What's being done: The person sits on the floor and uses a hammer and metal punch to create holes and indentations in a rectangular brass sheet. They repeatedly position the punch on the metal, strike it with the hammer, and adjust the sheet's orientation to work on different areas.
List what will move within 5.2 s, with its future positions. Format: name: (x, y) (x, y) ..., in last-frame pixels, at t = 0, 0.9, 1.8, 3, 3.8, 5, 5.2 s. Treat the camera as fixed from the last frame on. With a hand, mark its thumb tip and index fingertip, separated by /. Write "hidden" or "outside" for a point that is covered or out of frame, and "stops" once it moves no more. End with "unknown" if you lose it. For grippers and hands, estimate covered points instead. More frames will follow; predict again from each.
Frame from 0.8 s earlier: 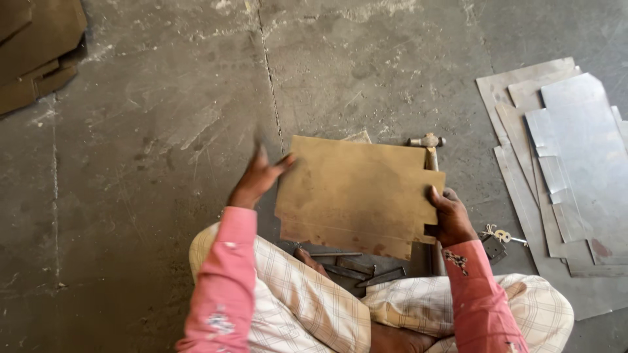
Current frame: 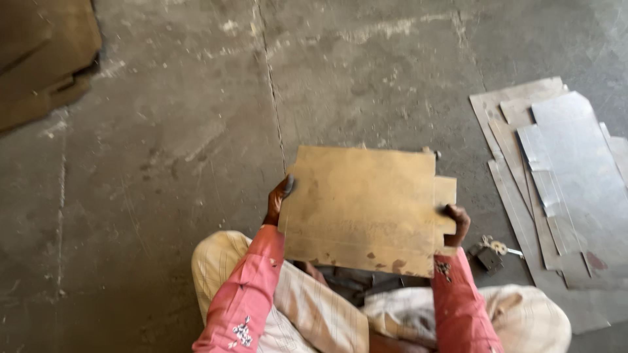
short rectangular brass sheet with tabs: (365, 209) outside outside hidden hidden hidden hidden
long brass sheet with slit flap: (579, 176) (579, 176) (580, 168) (386, 145) (320, 124) (256, 124) (268, 139)
left hand: (284, 172)/(309, 173) (266, 163)/(283, 165) (270, 156)/(278, 160) (314, 161)/(322, 150) (276, 145)/(284, 137) (204, 116)/(206, 122) (220, 125)/(218, 127)
right hand: (446, 202)/(439, 201) (609, 264)/(599, 264) (572, 226)/(588, 237) (478, 159)/(476, 169) (368, 201)/(380, 166) (426, 215)/(444, 207) (425, 216)/(442, 207)

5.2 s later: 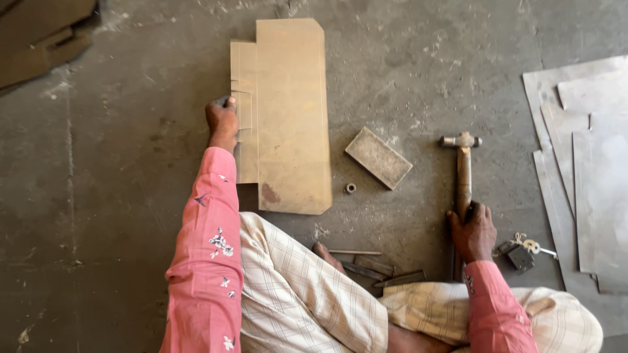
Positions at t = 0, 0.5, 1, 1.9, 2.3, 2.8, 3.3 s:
ball-peen hammer: (464, 193) (464, 202) (464, 199) (462, 195) (433, 199) (447, 186) (410, 198)
dark flat metal punch: (363, 272) hidden hidden (321, 153) (315, 149) (324, 153) (306, 163)
left hand: (233, 97)/(231, 99) (379, 263)/(379, 261) (386, 252)/(382, 249) (333, 154)/(326, 148) (328, 147)/(322, 137) (336, 154)/(332, 148) (317, 162)/(312, 152)
right hand: (451, 212)/(471, 204) (452, 217)/(468, 212) (455, 216)/(463, 212) (454, 205)/(449, 197) (426, 231)/(432, 208) (411, 219)/(428, 192) (407, 237)/(418, 202)

